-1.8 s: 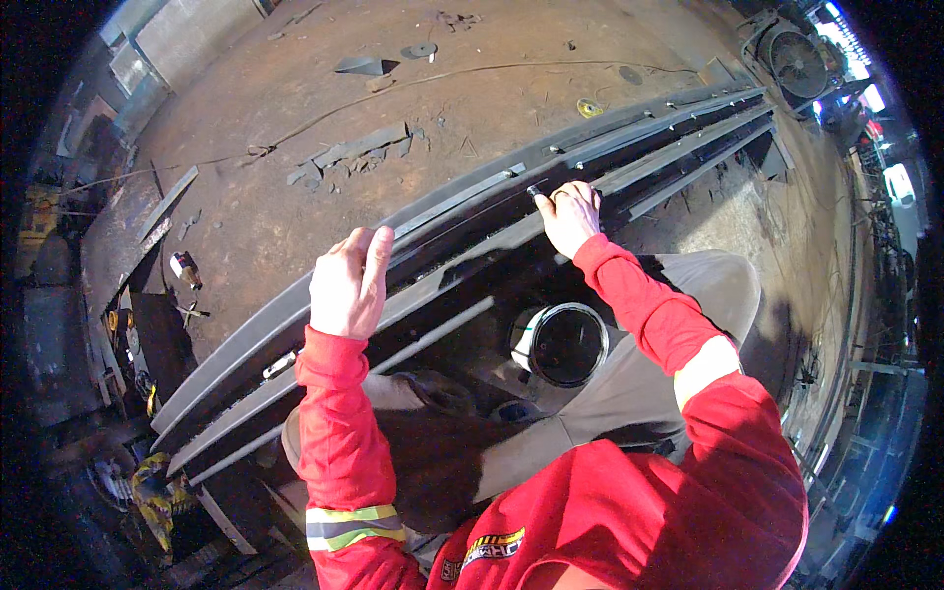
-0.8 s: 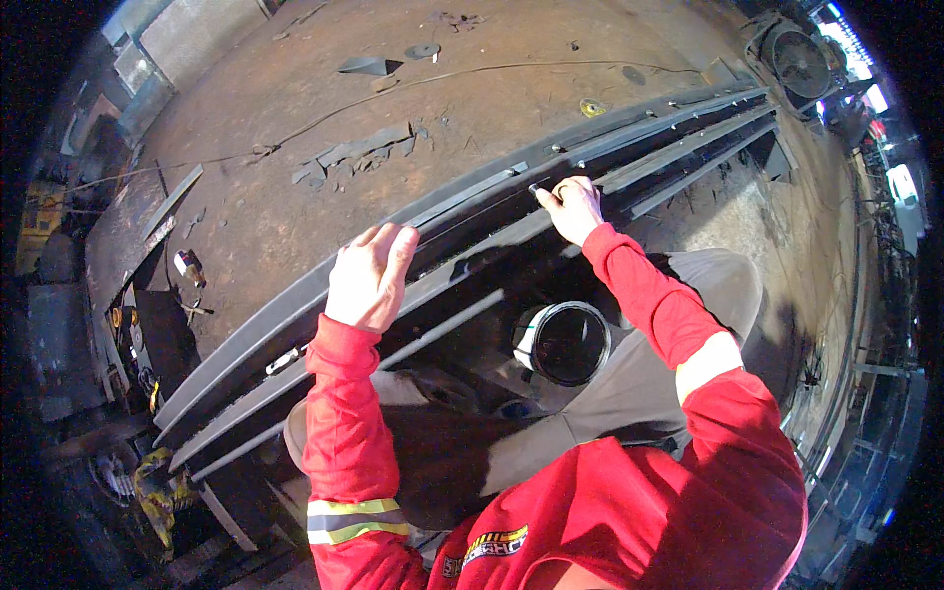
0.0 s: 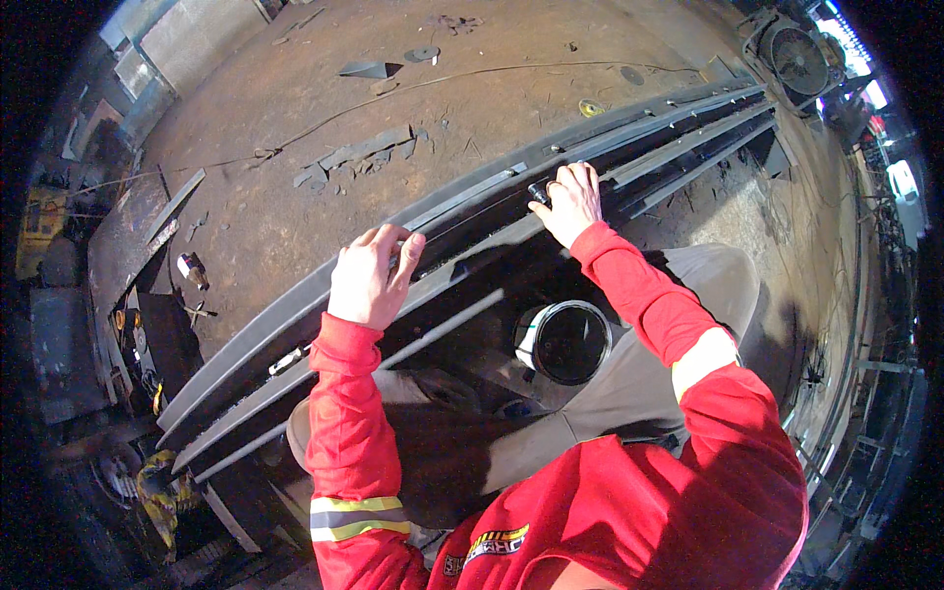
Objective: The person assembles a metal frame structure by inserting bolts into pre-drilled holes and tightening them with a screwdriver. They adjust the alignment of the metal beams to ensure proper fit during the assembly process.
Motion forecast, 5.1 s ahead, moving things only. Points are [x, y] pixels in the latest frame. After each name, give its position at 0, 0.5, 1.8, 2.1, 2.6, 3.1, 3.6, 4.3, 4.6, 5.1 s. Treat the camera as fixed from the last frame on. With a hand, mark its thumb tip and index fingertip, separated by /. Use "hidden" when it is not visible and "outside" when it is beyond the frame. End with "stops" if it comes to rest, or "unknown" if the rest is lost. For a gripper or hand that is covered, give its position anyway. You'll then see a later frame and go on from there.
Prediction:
left hand: [418, 239]/[403, 240] [421, 241]/[408, 239] [441, 260]/[429, 255] [440, 270]/[428, 256] [442, 275]/[429, 260] [436, 276]/[424, 261] [440, 280]/[429, 260] [442, 280]/[428, 261] [446, 285]/[434, 261] [438, 282]/[425, 261]
right hand: [533, 204]/[551, 195] [524, 211]/[549, 204] [518, 210]/[532, 200] [521, 207]/[536, 193] [526, 193]/[539, 199] [525, 204]/[531, 198] [524, 201]/[534, 206] [531, 201]/[537, 189] [526, 204]/[535, 200] [522, 200]/[533, 197]

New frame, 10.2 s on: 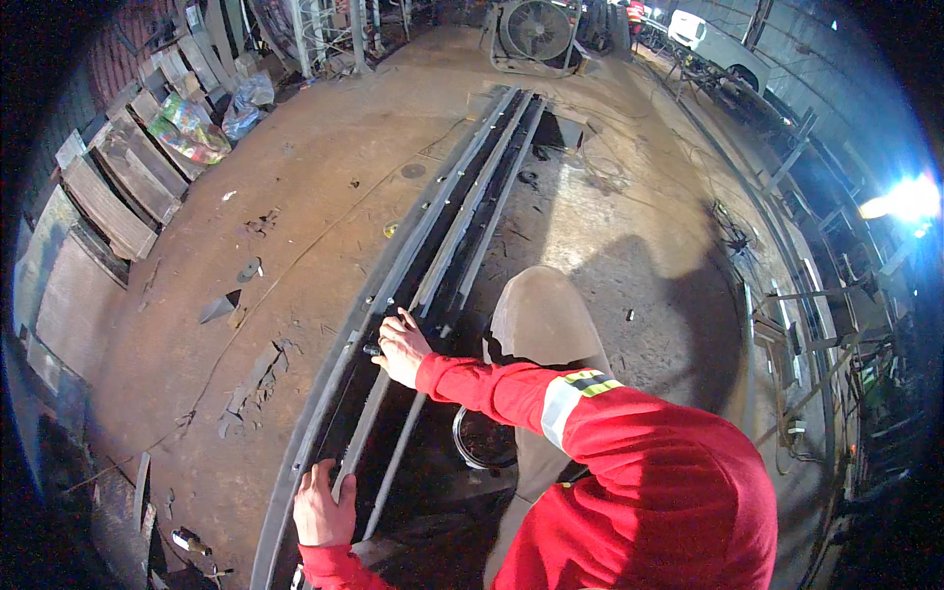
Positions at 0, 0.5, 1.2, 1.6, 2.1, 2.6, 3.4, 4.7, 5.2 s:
left hand: [348, 480]/[329, 464] [346, 478]/[326, 464] [346, 476]/[327, 463] [347, 476]/[328, 463] [355, 478]/[335, 462] [346, 479]/[328, 463] [351, 491]/[329, 472] [343, 502]/[322, 484] [342, 497]/[321, 480]

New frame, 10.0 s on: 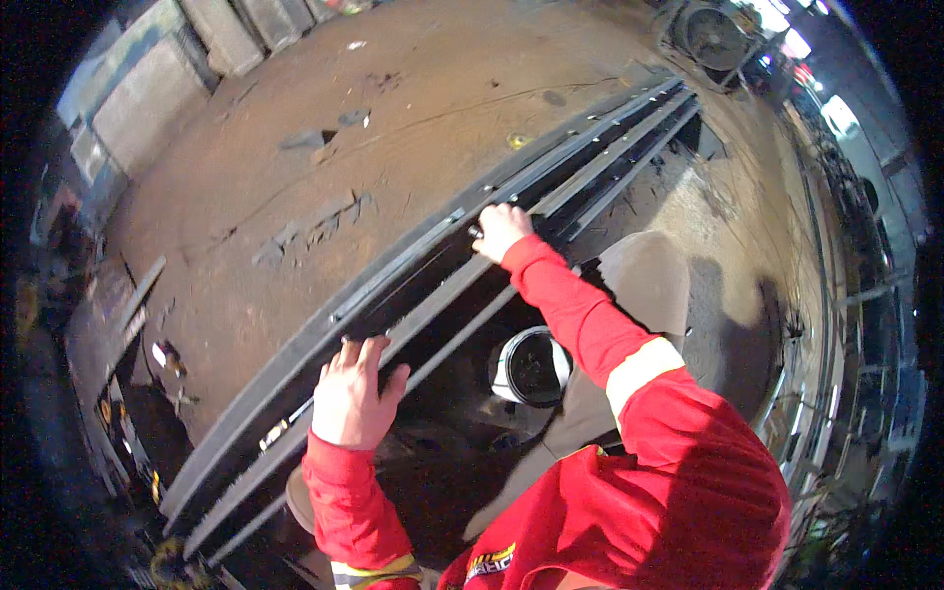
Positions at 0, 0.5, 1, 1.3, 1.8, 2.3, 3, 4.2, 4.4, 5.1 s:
small black and chrome socket tool: [476, 232] [477, 228] [479, 228] [485, 224] [482, 227] [487, 229] [508, 235] [510, 233] [513, 236] [518, 233]
right hand: [481, 238]/[490, 232] [474, 239]/[489, 230] [480, 237]/[489, 224] [484, 240]/[501, 231] [480, 238]/[492, 225] [483, 239]/[496, 225] [498, 245]/[515, 233] [503, 241]/[512, 229] [507, 244]/[515, 229] [520, 243]/[518, 231]

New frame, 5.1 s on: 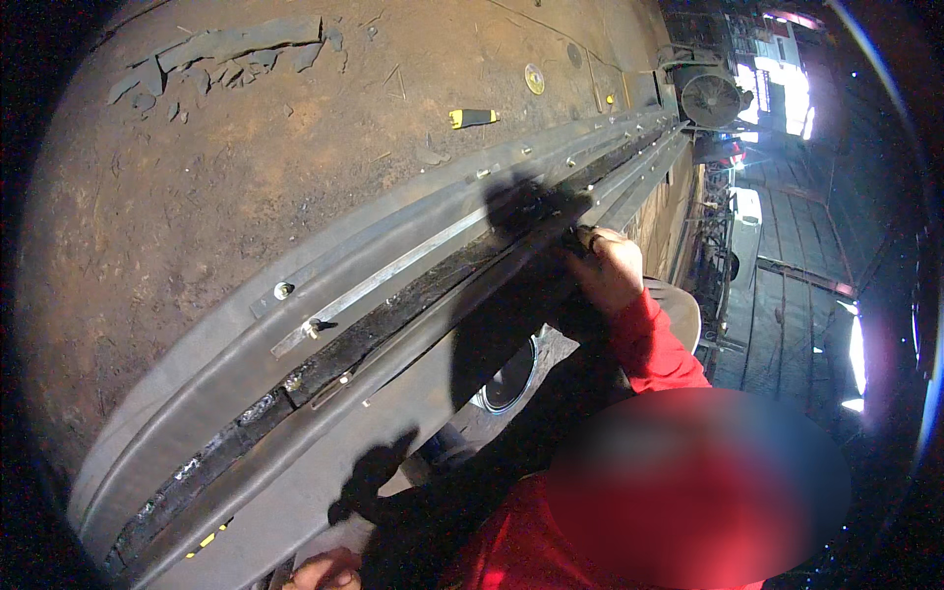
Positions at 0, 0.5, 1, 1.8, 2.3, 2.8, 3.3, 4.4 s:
small black and chrome socket tool: [575, 242] [576, 244] [573, 242] [551, 318] [376, 397] [375, 387] [389, 391] [395, 397]
left hand: outside/[348, 570] outside/[342, 572] outside/[345, 573] outside outside outside outside outside
right hand: [571, 254]/[576, 240] [567, 251]/[581, 245] [563, 250]/[587, 255] [533, 334]/[542, 307] [368, 412]/[399, 398] [364, 394]/[404, 384] [374, 402]/[416, 402] [383, 416]/[417, 411]

